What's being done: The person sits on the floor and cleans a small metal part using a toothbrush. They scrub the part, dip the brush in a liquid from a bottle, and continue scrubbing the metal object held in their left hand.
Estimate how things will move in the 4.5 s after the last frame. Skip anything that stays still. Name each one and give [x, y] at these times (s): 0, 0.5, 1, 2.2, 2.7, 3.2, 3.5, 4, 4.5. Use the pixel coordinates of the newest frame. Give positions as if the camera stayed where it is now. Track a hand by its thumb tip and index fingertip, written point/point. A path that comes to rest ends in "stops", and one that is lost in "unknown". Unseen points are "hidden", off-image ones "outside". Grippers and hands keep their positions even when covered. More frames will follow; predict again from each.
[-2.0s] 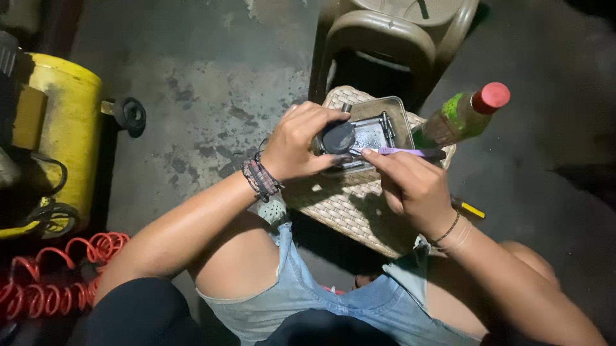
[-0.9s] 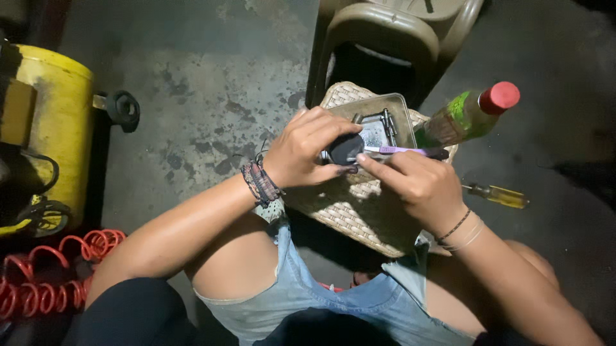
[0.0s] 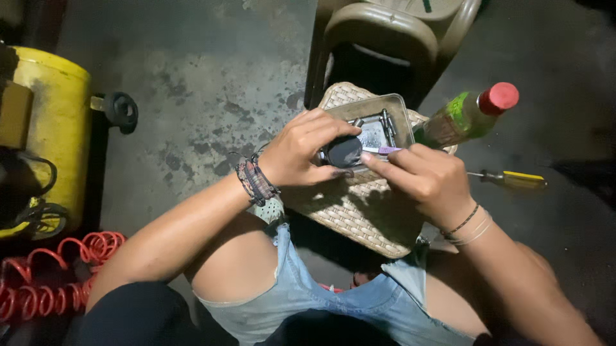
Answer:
yellow-handled screwdriver: [508, 179] [503, 178] [502, 178] [486, 181] [489, 178] stops

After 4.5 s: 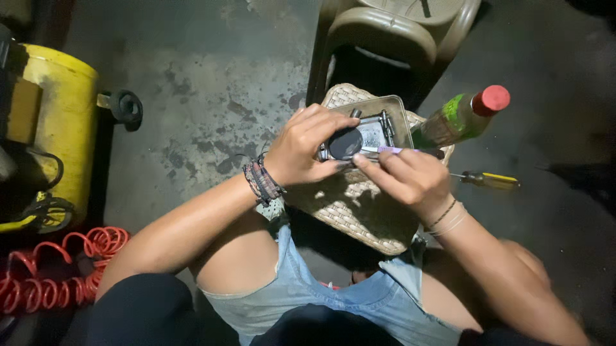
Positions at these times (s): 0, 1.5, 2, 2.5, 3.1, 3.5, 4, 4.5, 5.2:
yellow-handled screwdriver: [485, 179] [467, 187] [472, 181] [474, 180] [466, 189] [467, 188] [466, 194] [466, 192] [493, 212]
right hand: [378, 157]/[359, 155] [387, 161]/[372, 147] [383, 164]/[365, 155] [381, 174]/[366, 155] [377, 195]/[365, 159] [384, 169]/[367, 158] [382, 168]/[367, 156] [383, 169]/[369, 159] [386, 172]/[367, 158]

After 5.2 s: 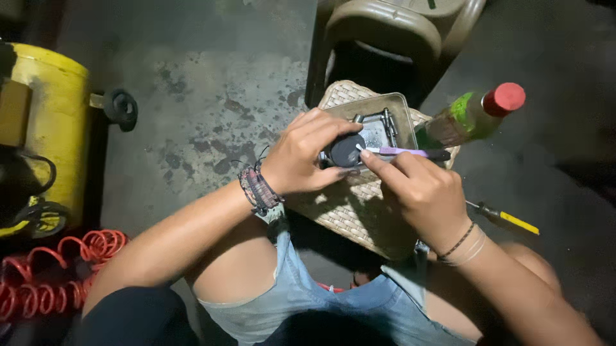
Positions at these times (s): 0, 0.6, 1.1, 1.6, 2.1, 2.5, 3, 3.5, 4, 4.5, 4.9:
yellow-handled screwdriver: [503, 218] [503, 224] [495, 222] [485, 223] [487, 225] [488, 227] [492, 227] [489, 227] [487, 223] [490, 224] [501, 209]
right hand: [388, 174]/[368, 160] [390, 178]/[372, 164] [386, 174]/[370, 163] [382, 175]/[366, 162] [386, 174]/[366, 157] [385, 176]/[366, 161] [386, 175]/[364, 158] [385, 181]/[365, 163] [381, 179]/[365, 161] [384, 177]/[366, 156] [383, 186]/[362, 175]

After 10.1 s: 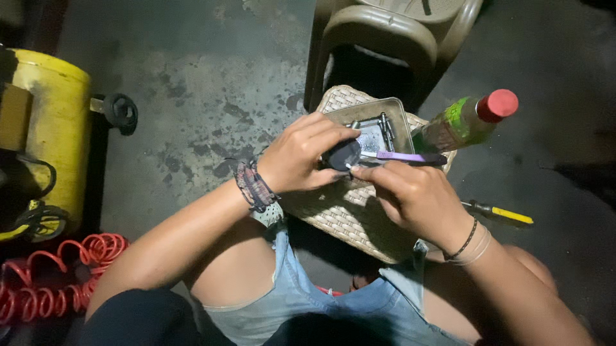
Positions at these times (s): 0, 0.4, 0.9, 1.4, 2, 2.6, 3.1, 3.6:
yellow-handled screwdriver: [496, 212] [490, 211] [486, 212] [483, 213] [495, 212] [491, 212] [500, 216] [498, 212]

